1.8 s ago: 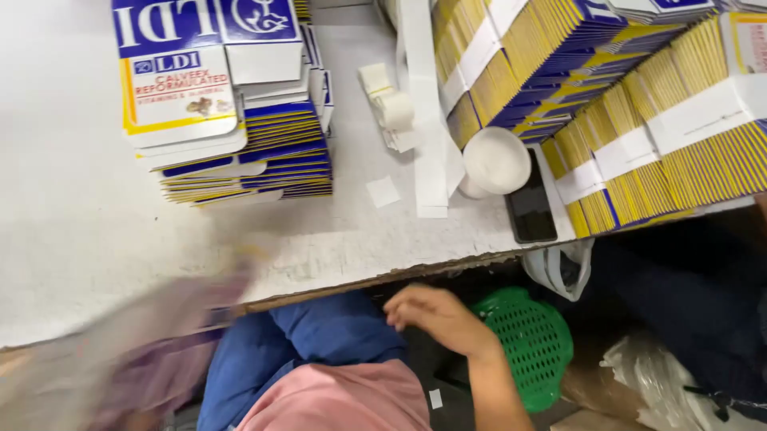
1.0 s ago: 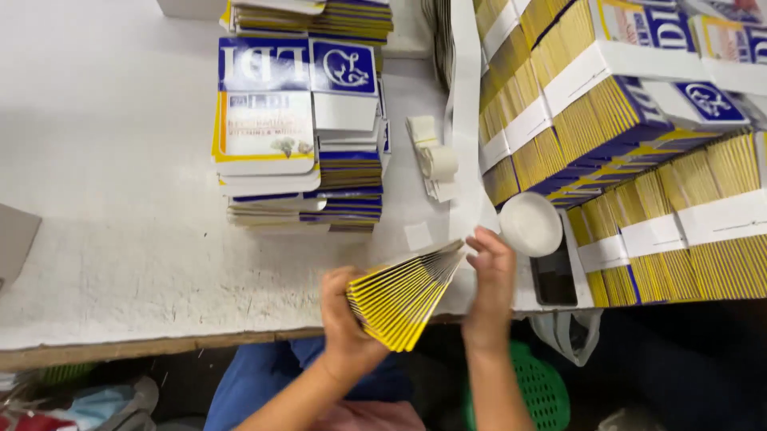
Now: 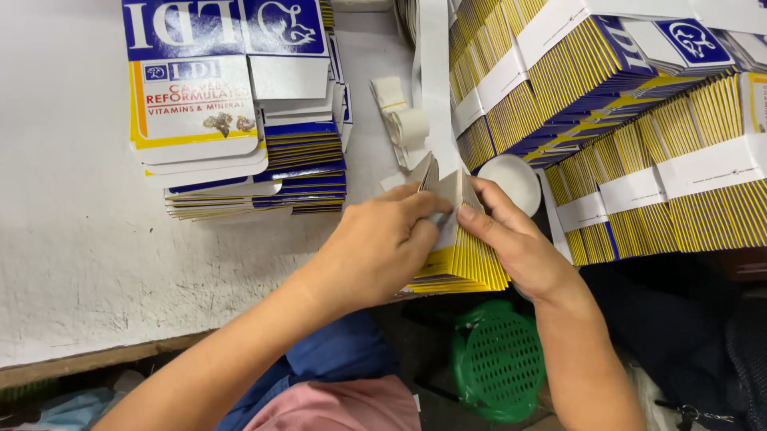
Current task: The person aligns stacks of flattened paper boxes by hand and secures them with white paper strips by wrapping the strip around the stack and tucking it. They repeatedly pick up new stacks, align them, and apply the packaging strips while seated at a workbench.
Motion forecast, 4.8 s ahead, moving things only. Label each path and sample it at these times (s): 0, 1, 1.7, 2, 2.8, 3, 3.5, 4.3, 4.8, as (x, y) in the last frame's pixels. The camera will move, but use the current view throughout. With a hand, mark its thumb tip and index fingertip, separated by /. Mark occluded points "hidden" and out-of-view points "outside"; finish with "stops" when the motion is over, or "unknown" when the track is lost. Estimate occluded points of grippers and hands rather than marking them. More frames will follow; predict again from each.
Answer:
thin bunch of flattened yellow and blue boxes: (461, 245) (463, 251) (446, 260) (438, 254) (443, 252) (437, 256) (423, 265) (419, 258) (419, 259)
thick stack of flattened LDI boxes: hidden hidden hidden (228, 120) (212, 100) stops
left hand: (432, 224)/(440, 187) (446, 247)/(445, 192) (398, 250)/(407, 203) (103, 140)/(135, 71) (83, 109)/(13, 49) (396, 313)/(378, 229) (434, 338)/(407, 223) (424, 273)/(406, 227) (430, 287)/(406, 230)
right hand: (467, 212)/(447, 188) (465, 214)/(447, 187) (461, 225)/(448, 194) (468, 227)/(456, 196) (476, 224)/(457, 196) (464, 226)/(445, 195) (434, 236)/(410, 215) (429, 234)/(407, 206) (432, 237)/(416, 202)

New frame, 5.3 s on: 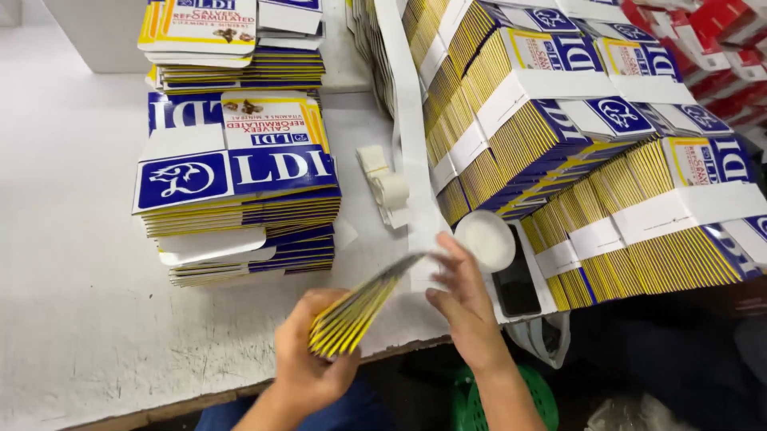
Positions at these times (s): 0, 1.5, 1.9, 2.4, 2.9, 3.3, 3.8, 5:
thin bunch of flattened yellow and blue boxes: (360, 309) (418, 353) (517, 217) (378, 64) (368, 38) (380, 34) (387, 83) (387, 83)
left hand: (353, 331)/(342, 289) (382, 385)/(381, 363) (215, 346)/(196, 322) (192, 346)/(186, 330) (219, 351)/(206, 341) (205, 346)/(194, 331) (175, 271)/(108, 223) (260, 265)/(148, 211)
right hand: (427, 289)/(423, 242) outside/(445, 354) (487, 260)/(493, 232) (377, 114)/(381, 106) (368, 75)/(379, 40) (373, 85)/(420, 24) (386, 195)/(387, 165) (371, 279)/(368, 267)

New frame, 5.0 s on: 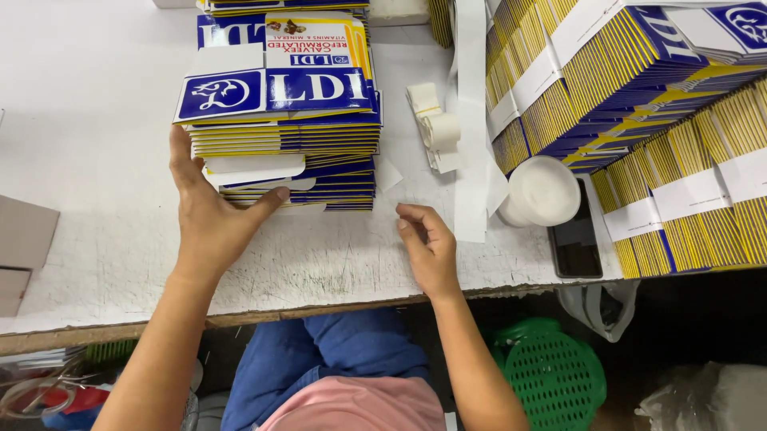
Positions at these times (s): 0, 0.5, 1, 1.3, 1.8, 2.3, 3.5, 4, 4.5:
thick stack of flattened LDI boxes: (276, 90) (276, 90) (288, 97) (287, 87) (279, 108) (329, 125) (296, 216) (324, 260) (335, 246)
left hand: (284, 195)/(171, 126) (322, 207)/(288, 134) (310, 182)/(285, 109) (317, 183)/(285, 110) (233, 92)/(195, 91) (151, 78)/(207, 72) (255, 272)/(262, 220) (300, 303)/(213, 208) (298, 322)/(234, 211)
right hand: (400, 223)/(398, 210) (398, 222)/(395, 209) (402, 211)/(394, 195) (396, 147)/(363, 149) (379, 76)/(342, 111) (384, 148)/(363, 137) (462, 337)/(407, 221) (423, 207)/(372, 199) (402, 328)/(389, 260)

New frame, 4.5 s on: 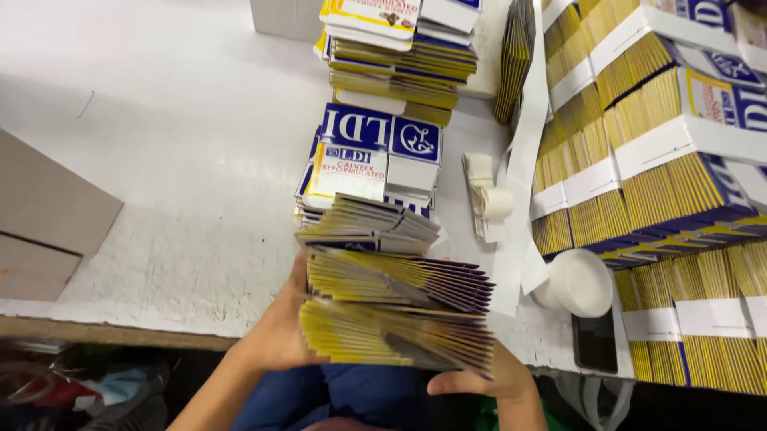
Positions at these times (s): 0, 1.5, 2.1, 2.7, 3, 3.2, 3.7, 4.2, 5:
thick stack of flattened LDI boxes: (398, 293) (174, 276) (90, 281) (119, 267) (163, 254) (168, 256) (167, 279) (209, 240) (246, 296)
left hand: (353, 360)/(313, 240) (204, 330)/(163, 297) (193, 329)/(24, 328) (191, 320)/outside (204, 318)/outside (207, 326)/outside (179, 335)/outside (189, 318)/(110, 244) (219, 352)/(167, 262)
right hand: (440, 385)/(434, 314) (248, 287)/(235, 243) (165, 335)/(118, 184) (287, 174)/(255, 161) (282, 171)/(236, 185) (254, 153)/(199, 181) (301, 232)/(255, 244) (274, 283)/(273, 236) (315, 327)/(308, 296)

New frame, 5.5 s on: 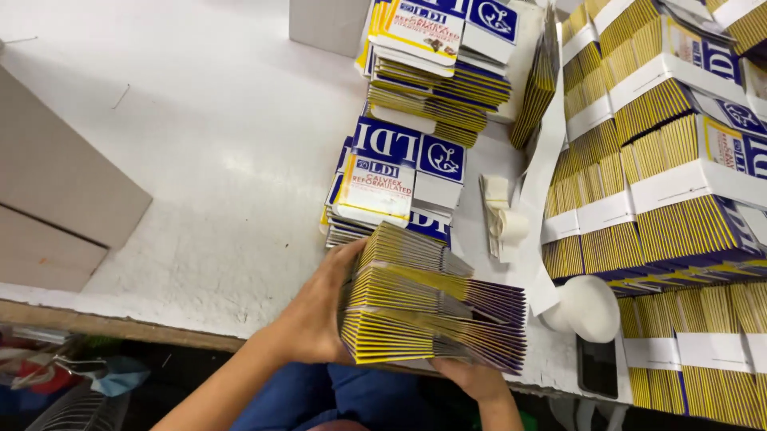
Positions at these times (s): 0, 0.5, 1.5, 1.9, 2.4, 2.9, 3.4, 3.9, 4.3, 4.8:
thick stack of flattened LDI boxes: (425, 305) (425, 301) (429, 310) (427, 301) (428, 285) (421, 282) (419, 276) (416, 325) (403, 315) (407, 323)
small handful of flattened LDI boxes: hidden (406, 241) (402, 225) (544, 208) (475, 366) (414, 347) hidden hidden hidden hidden
left hand: (372, 351)/(358, 236) (375, 348)/(358, 240) (377, 355)/(363, 242) (376, 337)/(369, 254) (368, 335)/(354, 233) (375, 341)/(334, 260) (388, 345)/(346, 228) (390, 343)/(351, 234) (387, 344)/(347, 237) (386, 385)/(395, 215)
right hand: (440, 362)/(444, 326) (427, 233)/(406, 202) (396, 223)/(366, 199) (596, 239)/(591, 207) (450, 372)/(455, 358) (433, 361)/(457, 337) (424, 355)/(437, 322) (426, 342)/(437, 316) (430, 366)/(442, 345) (437, 361)/(446, 337)

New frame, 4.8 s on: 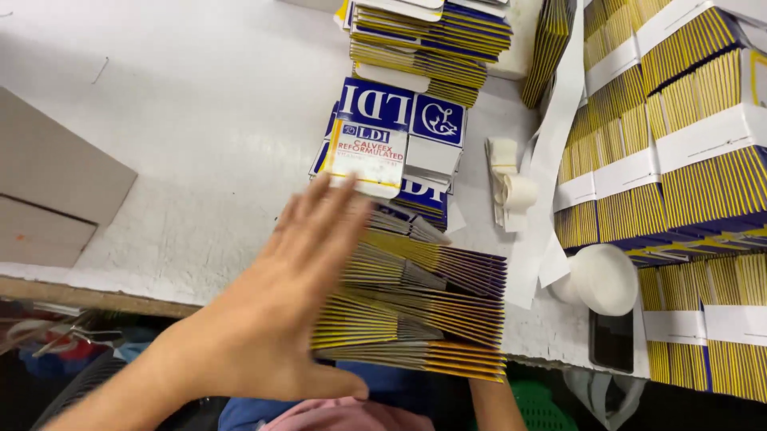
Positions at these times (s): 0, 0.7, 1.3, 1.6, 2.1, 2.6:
thick stack of flattened LDI boxes: (405, 305) (397, 311) (385, 288) (391, 294) (396, 294) (391, 298)
left hand: (359, 382)/(358, 196) (325, 337)/(351, 245) (349, 329)/(335, 241) (340, 335)/(332, 246) (320, 350)/(311, 216) (349, 347)/(307, 244)
right hand: (444, 340)/(453, 315) (435, 351)/(471, 275) (394, 364)/(421, 229) (407, 349)/(423, 254) (415, 333)/(429, 293) (411, 340)/(417, 314)

